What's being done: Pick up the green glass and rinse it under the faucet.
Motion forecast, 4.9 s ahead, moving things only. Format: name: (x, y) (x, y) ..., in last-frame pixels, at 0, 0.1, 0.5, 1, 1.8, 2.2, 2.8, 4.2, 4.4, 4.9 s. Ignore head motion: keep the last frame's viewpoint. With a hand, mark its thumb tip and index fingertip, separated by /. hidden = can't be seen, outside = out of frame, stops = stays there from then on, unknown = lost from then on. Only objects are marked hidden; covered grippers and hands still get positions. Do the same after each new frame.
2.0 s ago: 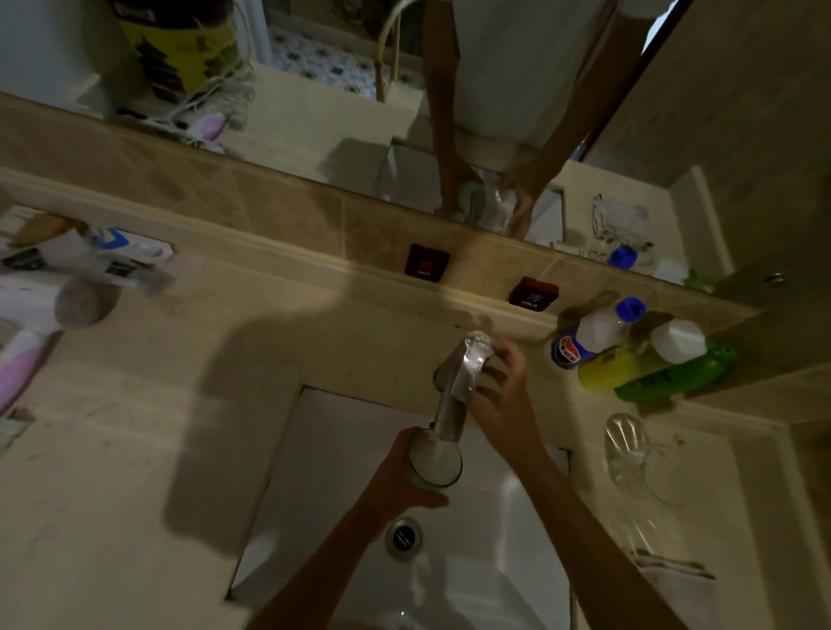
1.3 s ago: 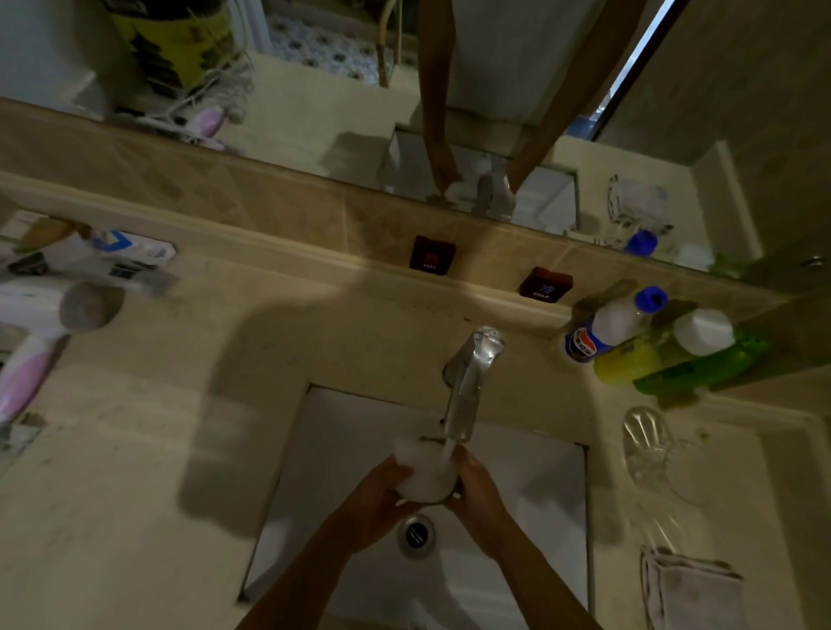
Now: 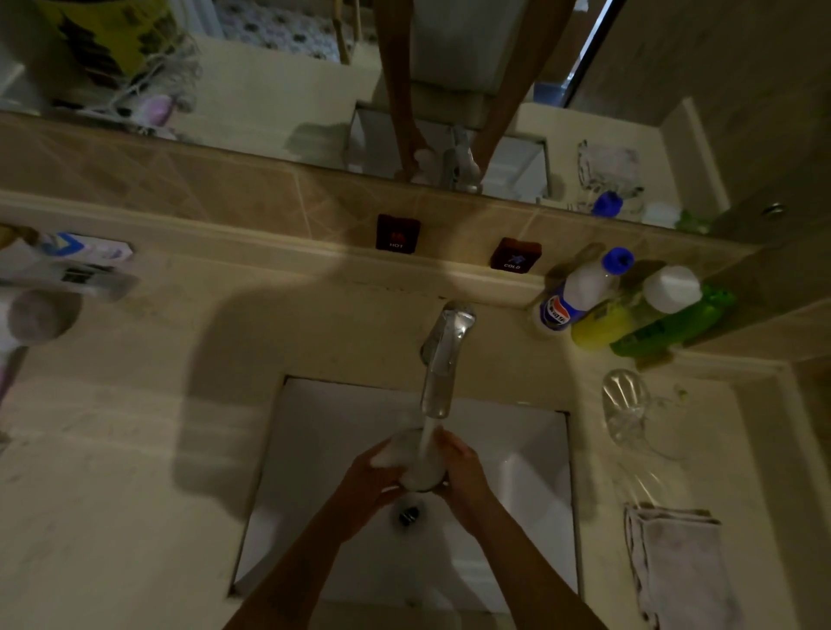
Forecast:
green glass: (419, 464) (424, 467) (417, 462) (416, 470) (415, 464) (417, 476) (410, 468) (419, 478) (418, 482) (412, 490)
left hand: (411, 458)/(411, 435) (413, 463)/(414, 435) (408, 466)/(411, 443) (403, 466)/(409, 444) (403, 470)/(410, 452) (405, 476)/(409, 456) (390, 458)/(415, 457) (422, 441)/(430, 448) (419, 438)/(419, 446) (414, 435)/(423, 447)
right hand: (435, 437)/(420, 433) (436, 439)/(422, 434) (430, 431)/(417, 436) (435, 437)/(420, 442) (423, 440)/(410, 440) (431, 442)/(419, 445) (440, 436)/(417, 444) (433, 427)/(416, 443) (423, 435)/(411, 442) (417, 448)/(425, 437)

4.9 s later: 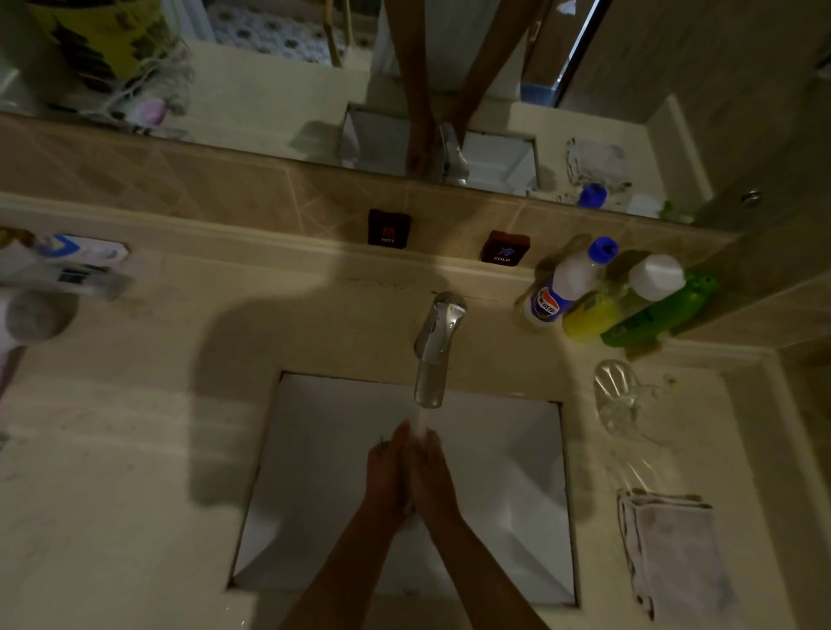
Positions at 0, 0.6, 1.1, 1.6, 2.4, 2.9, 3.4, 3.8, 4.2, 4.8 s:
green glass: (408, 481) (408, 482) (415, 476) (410, 484) (412, 484) (407, 476) (411, 469) (417, 494) (417, 487) (422, 462)
left hand: (410, 428)/(418, 439) (407, 435)/(414, 446) (404, 444)/(427, 453) (404, 434)/(429, 450) (404, 434)/(423, 450) (403, 429)/(420, 453) (400, 454)/(415, 457) (414, 449)/(423, 467) (402, 441)/(429, 457) (399, 430)/(411, 424)
right hand: (412, 439)/(420, 429) (418, 454)/(411, 446) (425, 433)/(413, 437) (417, 450)/(429, 430) (415, 446)/(434, 427) (403, 459)/(413, 440) (407, 462)/(409, 462) (415, 448)/(406, 458) (439, 451)/(426, 453) (457, 396)/(455, 335)

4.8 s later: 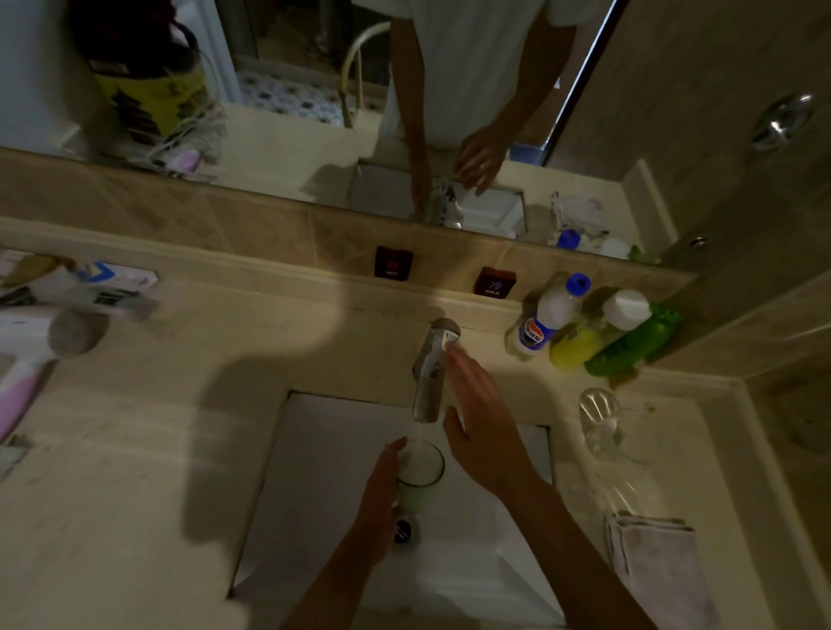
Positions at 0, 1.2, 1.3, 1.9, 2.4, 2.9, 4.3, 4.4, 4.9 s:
green glass: (418, 475) (416, 505) (427, 507) (469, 538) (447, 547) (480, 534) (508, 536) (508, 554) (546, 542)
left hand: (397, 444)/(408, 441) (378, 479)/(422, 483) (365, 483)/(414, 483) (362, 545)/(358, 563) (354, 591)/(344, 596) (391, 602)/(377, 617) (388, 600)/(380, 608) (392, 595)/(381, 603) (395, 588)/(385, 602)
right hand: (451, 408)/(449, 352) (373, 573)/(437, 487) (374, 565)/(446, 481) (427, 582)/(469, 509) (413, 599)/(448, 519) (462, 587)/(478, 504) (489, 578)/(504, 499) (489, 601)/(502, 523) (526, 574)/(541, 504)

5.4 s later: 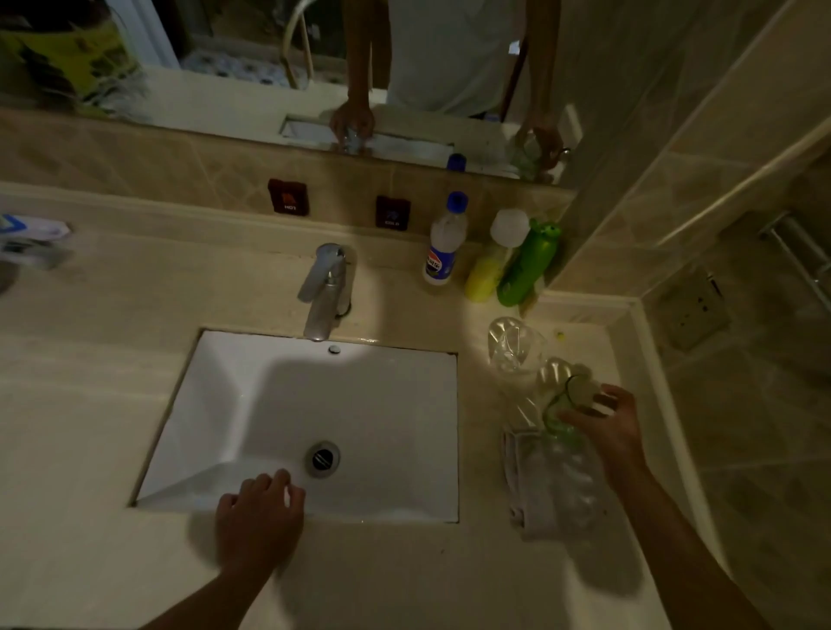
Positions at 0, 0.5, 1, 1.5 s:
green glass: (573, 403) (588, 358) stops
right hand: (558, 425)/(596, 390) (566, 375)/(604, 359) (565, 382)/(612, 354) (507, 390)/(524, 368)

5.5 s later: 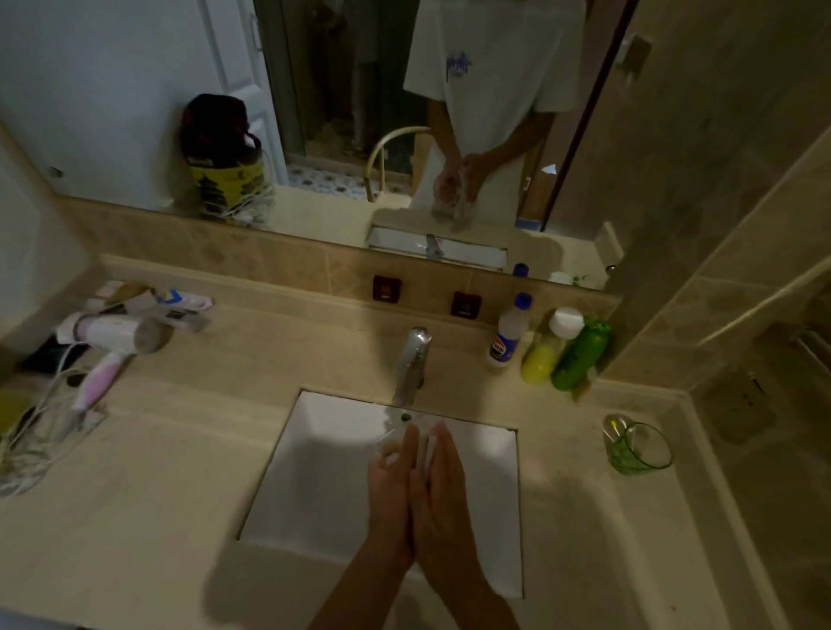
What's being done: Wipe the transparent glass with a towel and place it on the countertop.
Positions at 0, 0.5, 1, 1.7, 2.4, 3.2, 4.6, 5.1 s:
transparent glass: (404, 442) (393, 441) (381, 426) (359, 424) (353, 441) (351, 445) (356, 455) (355, 452)
gray towel: (426, 452) (419, 450) (403, 412) (376, 420) (360, 434) (367, 433) (371, 443) (373, 438)
left hand: (418, 437)/(429, 447) (399, 430)/(424, 453) (392, 403)/(394, 418) (362, 392)/(379, 415) (351, 408)/(385, 428) (354, 414)/(389, 438) (368, 428)/(399, 440) (370, 431)/(400, 435)
right hand: (416, 461)/(422, 427) (421, 399)/(414, 393) (394, 405)/(427, 379) (360, 433)/(394, 396) (326, 451)/(360, 415) (345, 458)/(376, 411) (357, 451)/(385, 413) (356, 452)/(383, 406)

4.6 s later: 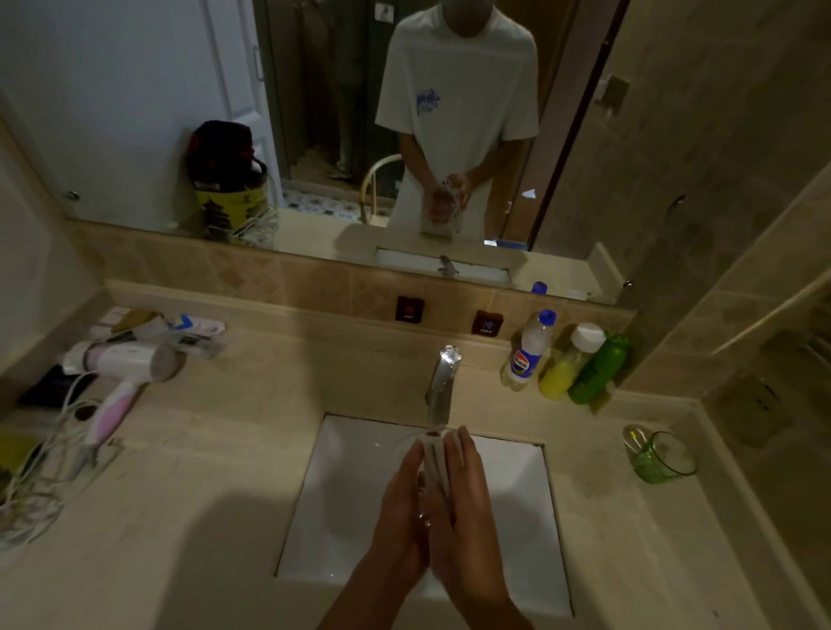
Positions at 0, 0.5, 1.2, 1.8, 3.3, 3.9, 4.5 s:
transparent glass: (419, 475) (419, 472) (448, 495) (461, 510) (469, 494) (478, 495) (469, 502)
gray towel: (438, 461) (440, 457) (480, 464) (494, 535) (494, 518) (493, 527) (485, 534)
left hand: (435, 446)/(455, 458) (440, 448)/(456, 453) (449, 446)/(486, 469) (468, 455)/(485, 490) (452, 461)/(456, 474) (453, 472)/(457, 480) (448, 478)/(447, 492)
right hand: (432, 470)/(452, 430) (429, 471)/(451, 422) (472, 422)/(477, 427) (465, 564)/(454, 518) (455, 572)/(452, 506) (477, 525)/(479, 496) (448, 566)/(448, 523)

